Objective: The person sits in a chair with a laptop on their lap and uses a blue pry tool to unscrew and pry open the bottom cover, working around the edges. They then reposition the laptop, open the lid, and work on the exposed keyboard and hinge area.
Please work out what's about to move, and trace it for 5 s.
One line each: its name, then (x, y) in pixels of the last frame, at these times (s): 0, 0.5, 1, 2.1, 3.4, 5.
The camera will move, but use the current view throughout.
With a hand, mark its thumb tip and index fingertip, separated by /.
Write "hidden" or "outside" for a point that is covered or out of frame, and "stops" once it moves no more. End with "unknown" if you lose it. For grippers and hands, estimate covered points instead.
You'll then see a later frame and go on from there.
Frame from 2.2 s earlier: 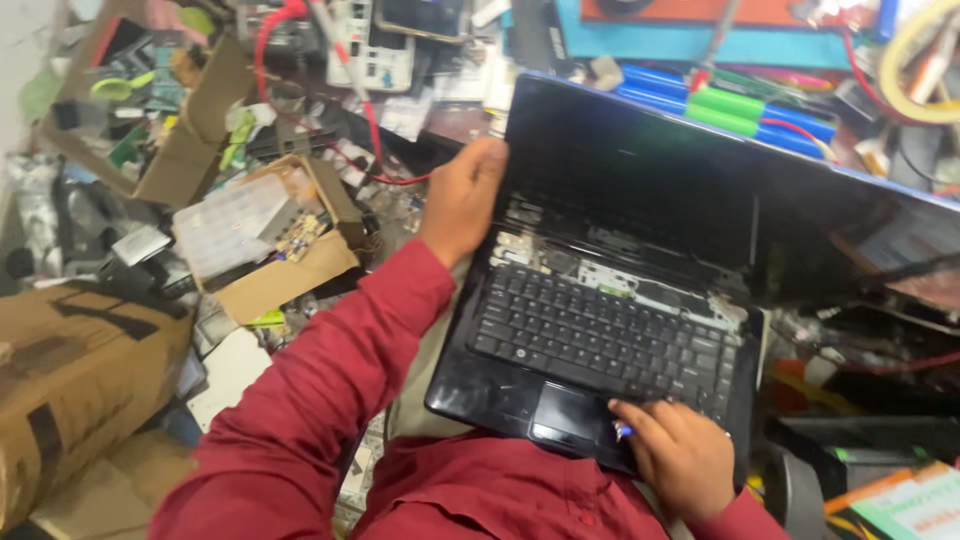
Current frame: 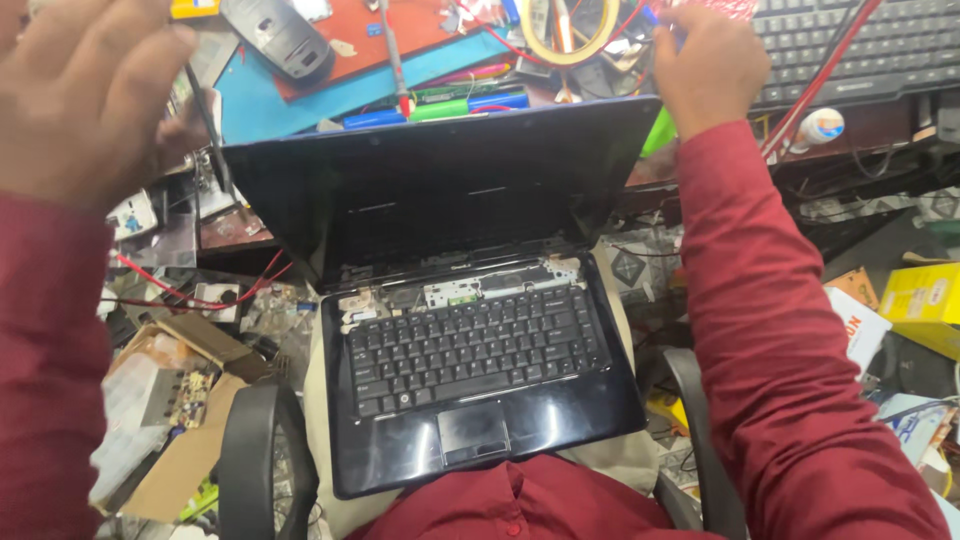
long black Inspiron hinge cover strip: (201, 108) (335, 309) (485, 340) (481, 347) (488, 345) (434, 261)
left hand: (199, 102)/(181, 62) (324, 391)/(337, 383) (431, 417)/(442, 456) (338, 307)/(343, 296) (349, 301)/(363, 276) (360, 311)/(352, 277)

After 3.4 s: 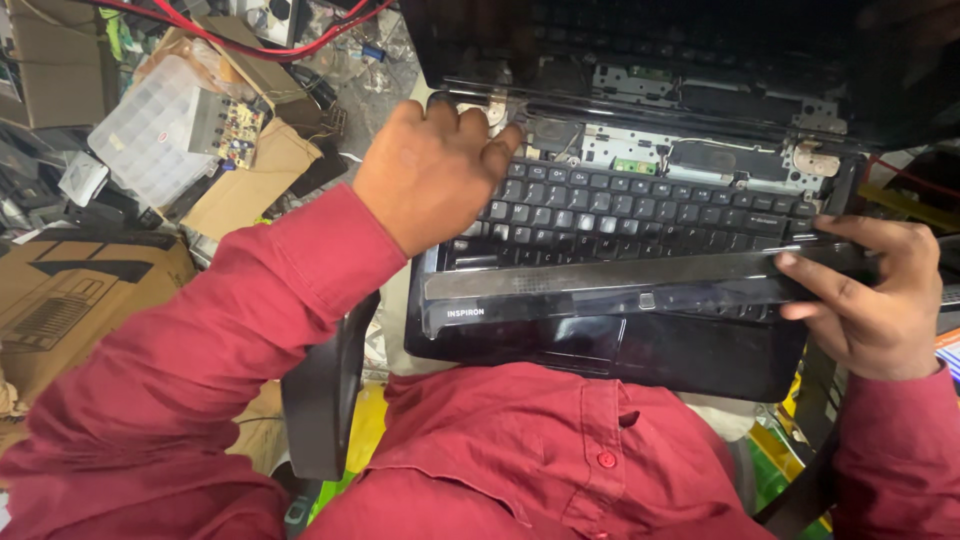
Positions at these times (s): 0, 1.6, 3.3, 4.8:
long black Inspiron hinge cover strip: (645, 288) (656, 179) hidden hidden
left hand: (480, 164)/(508, 126) (493, 186)/(494, 127) outside outside
right hand: (771, 308)/(785, 259) (783, 226)/(802, 188) outside unknown

